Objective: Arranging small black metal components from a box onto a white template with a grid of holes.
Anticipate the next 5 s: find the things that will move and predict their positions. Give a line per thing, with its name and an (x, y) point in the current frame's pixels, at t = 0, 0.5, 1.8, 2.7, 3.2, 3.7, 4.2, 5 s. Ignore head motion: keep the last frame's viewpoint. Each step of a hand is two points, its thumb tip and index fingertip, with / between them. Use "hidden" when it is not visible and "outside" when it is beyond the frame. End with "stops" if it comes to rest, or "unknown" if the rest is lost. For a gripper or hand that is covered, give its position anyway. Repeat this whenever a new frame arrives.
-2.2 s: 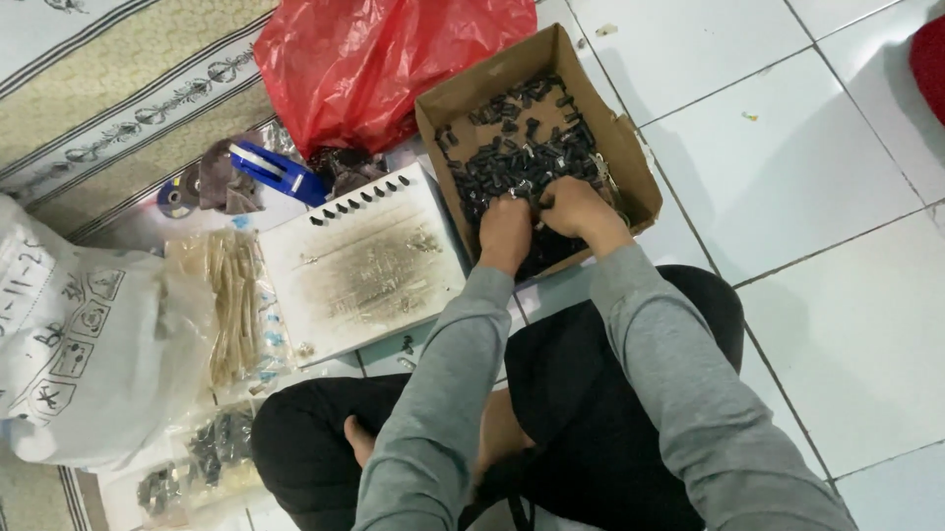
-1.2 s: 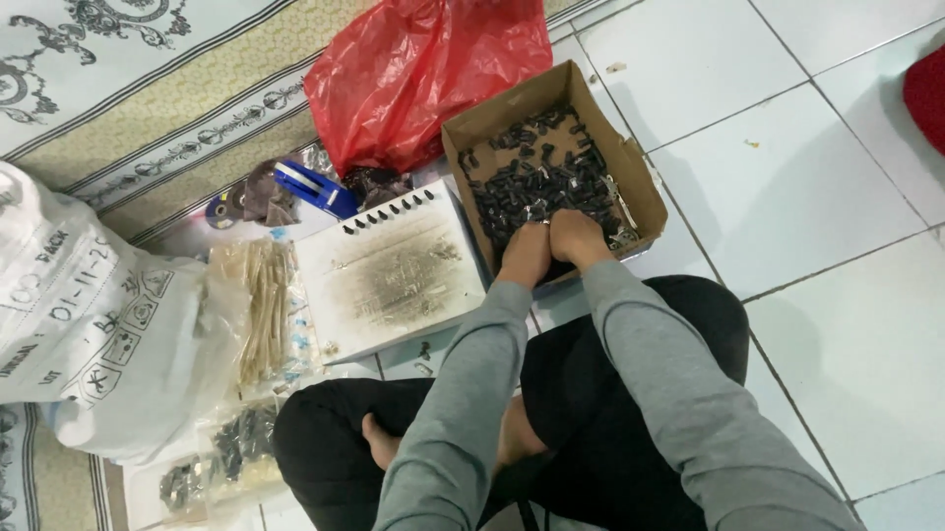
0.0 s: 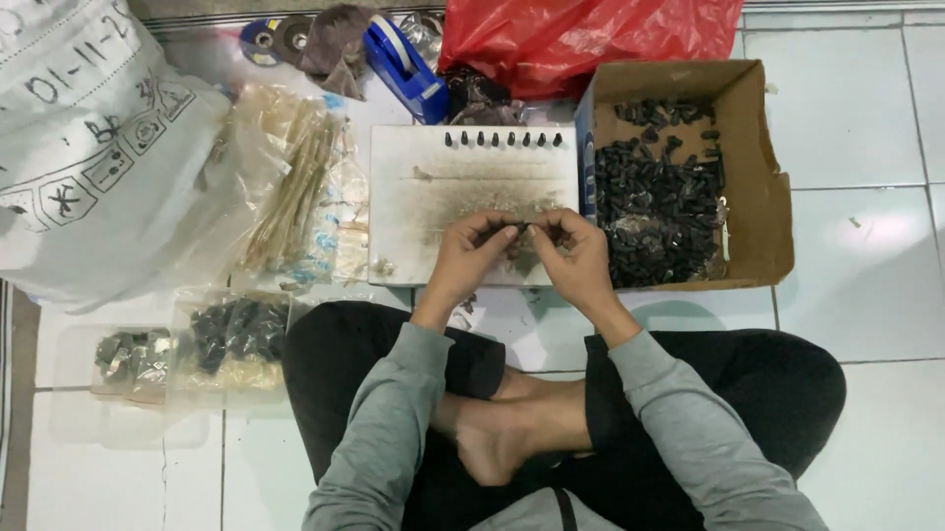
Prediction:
small black metal component: (523, 227) (525, 232) (525, 223) (528, 223) (531, 230) (523, 218) (475, 187) (427, 127)
left hand: (513, 230)/(517, 221) (518, 236)/(522, 226) (516, 226)/(519, 215) (520, 231)/(524, 219) (523, 235)/(528, 224) (518, 220)/(522, 210) (468, 196)/(469, 180) (430, 134)/(429, 128)
right hand: (535, 228)/(532, 230) (535, 237)/(534, 247) (533, 231)/(532, 229) (540, 227)/(538, 226) (538, 242)/(536, 239) (533, 227)/(532, 219) (487, 200)/(486, 187) (453, 185)/(454, 149)

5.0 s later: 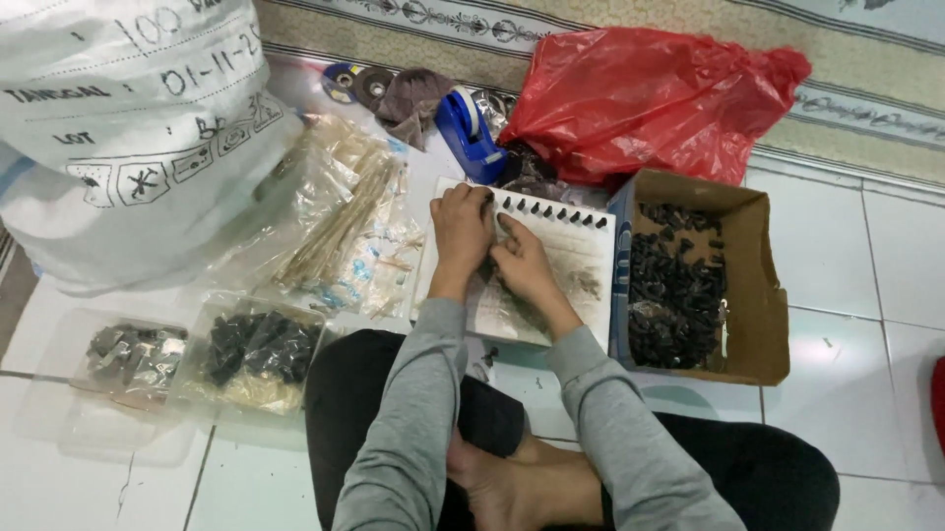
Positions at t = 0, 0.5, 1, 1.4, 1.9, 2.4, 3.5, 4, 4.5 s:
small black metal component: (489, 198) (516, 210) stops
small black metal component: hidden hidden hidden hidden hidden hidden (709, 307) (653, 322) (595, 310)
left hand: (490, 204)/(490, 198) (491, 229)/(486, 211) (522, 327)/(531, 301) (594, 368)/(597, 344) (679, 329)/(679, 320) (660, 308)/(663, 308) (709, 312)/(709, 300) (656, 338)/(657, 315) (594, 320)/(599, 306)
right hand: (496, 252)/(501, 221) (498, 268)/(507, 232) (541, 353)/(541, 313) (616, 385)/(602, 353) (713, 331)/(708, 318) (734, 327)/(721, 314) (713, 316)/(707, 310) (658, 335)/(652, 323) (599, 317)/(592, 313)

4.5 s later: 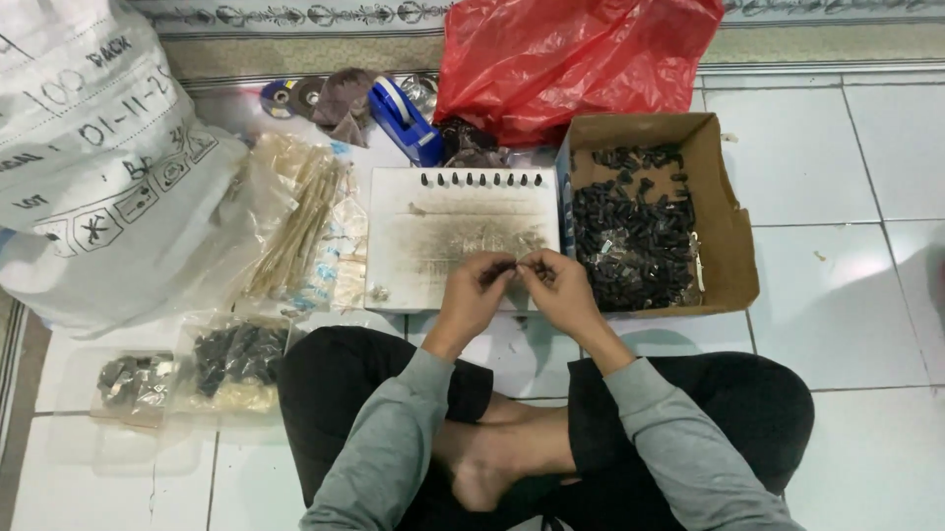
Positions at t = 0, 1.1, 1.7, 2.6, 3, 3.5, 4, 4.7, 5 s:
small black metal component: (515, 264) (514, 277) (517, 278) (464, 235) (446, 225) (437, 224) (446, 222) (436, 215) (431, 212)
left hand: (509, 272)/(515, 259) (510, 285)/(515, 272) (516, 288)/(521, 275) (466, 239)/(466, 226) (447, 230)/(447, 217) (437, 229)/(437, 216) (435, 228)/(438, 216) (419, 222)/(422, 212) (417, 222)/(419, 211)
right hand: (524, 271)/(519, 268) (525, 278)/(522, 278) (528, 277)/(526, 272) (504, 244)/(511, 214) (479, 238)/(486, 206) (470, 234)/(474, 206) (462, 217)/(459, 224) (454, 210)/(451, 219) (443, 205)/(441, 216)

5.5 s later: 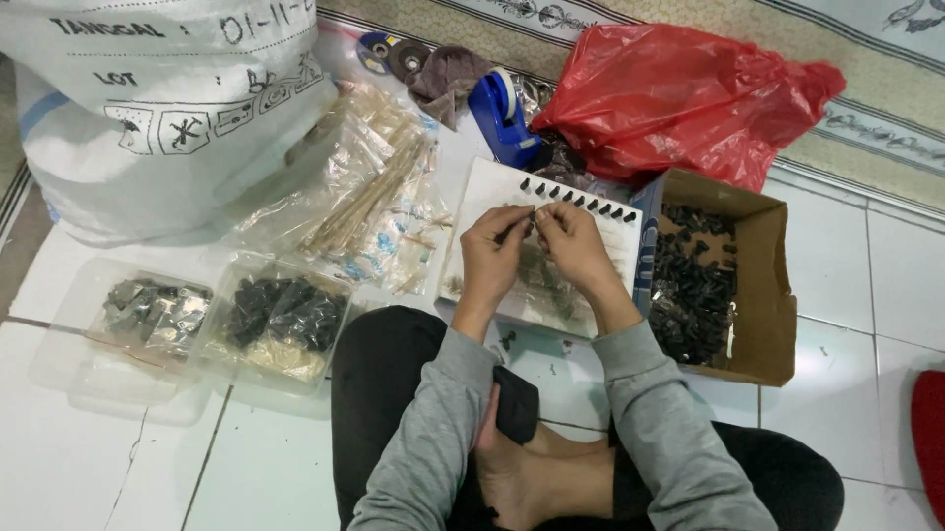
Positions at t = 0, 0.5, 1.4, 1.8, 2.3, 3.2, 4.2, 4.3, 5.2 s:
small black metal component: (533, 212) (515, 193) (500, 182) (482, 167) stops
left hand: (526, 223)/(533, 209) (500, 215)/(496, 189) (508, 224)/(495, 185) (553, 242)/(546, 265) (673, 389)/(678, 393) (690, 320)/(691, 306) (712, 340)/(714, 334) (706, 340)/(708, 328) (694, 314)/(693, 308)
right hand: (544, 212)/(535, 221) (520, 194)/(526, 190) (506, 176)/(518, 170) (569, 221)/(578, 238) (645, 385)/(657, 392) (729, 335)/(718, 327) (715, 337)/(704, 337) (714, 338)/(701, 335) (720, 320)/(708, 320)

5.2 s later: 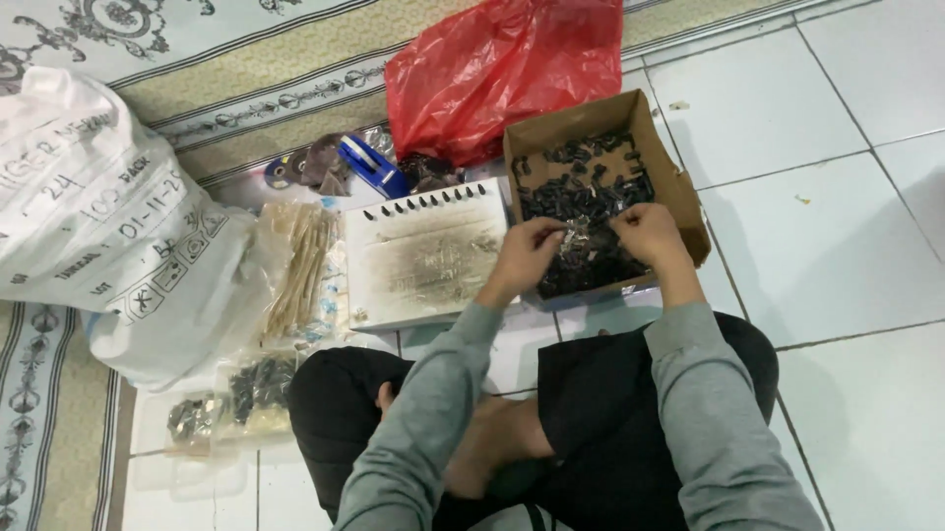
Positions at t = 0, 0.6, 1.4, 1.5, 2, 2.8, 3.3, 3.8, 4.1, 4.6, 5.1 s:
small black metal component: (610, 223) (459, 256) (450, 263) (449, 264) (449, 254) (483, 209) (482, 208) stops
left hand: (558, 237)/(563, 230) (424, 264)/(435, 259) (429, 265)/(435, 256) (430, 267)/(436, 259) (429, 262)/(435, 252) (432, 264)/(434, 242) (433, 263)/(434, 242) (464, 271)/(457, 292) (552, 261)/(553, 246) (593, 249)/(595, 248) (601, 226)/(604, 225)
right hand: (620, 223)/(622, 227) (451, 258)/(448, 261) (439, 261)/(437, 265) (437, 262)/(437, 268) (440, 257)/(438, 259) (464, 210)/(473, 210) (460, 211)/(480, 208) (577, 205)/(596, 224) (618, 235)/(624, 228) (624, 241)/(621, 240) (612, 223)/(614, 225)

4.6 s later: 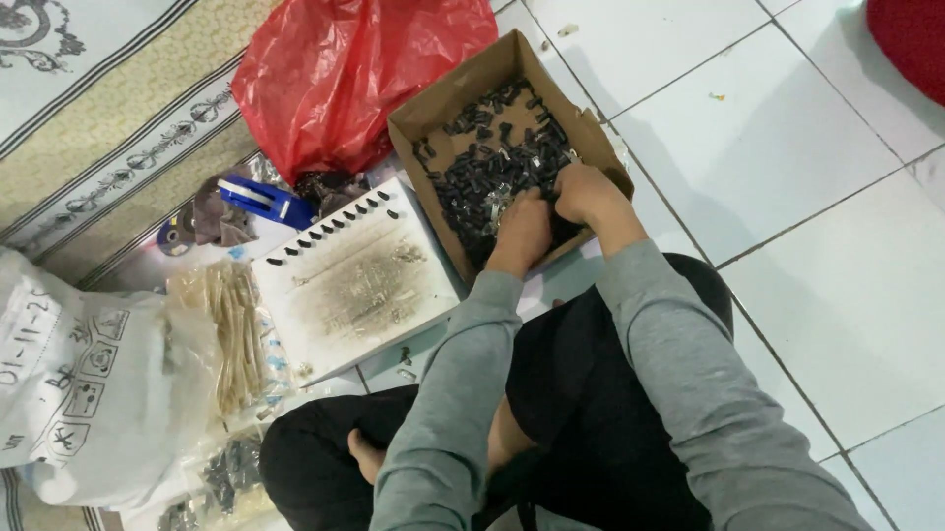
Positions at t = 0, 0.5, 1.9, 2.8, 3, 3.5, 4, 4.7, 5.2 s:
small black metal component: hidden hidden (451, 250) (380, 304) (384, 304) (387, 305) (373, 303) (365, 240) (371, 235)
left hand: (537, 218)/(539, 215) (537, 191)/(540, 186) (382, 320)/(386, 304) (377, 309)/(378, 298) (380, 311)/(381, 300) (379, 313)/(380, 302) (365, 317)/(362, 300) (371, 246)/(363, 235) (379, 238)/(365, 227)
right hand: (566, 197)/(564, 195) (548, 183)/(551, 182) (459, 255)/(455, 245) (389, 309)/(384, 303) (390, 307)/(384, 301) (399, 307)/(393, 296) (391, 300)/(393, 293) (400, 290)/(402, 278) (400, 287)/(400, 277)

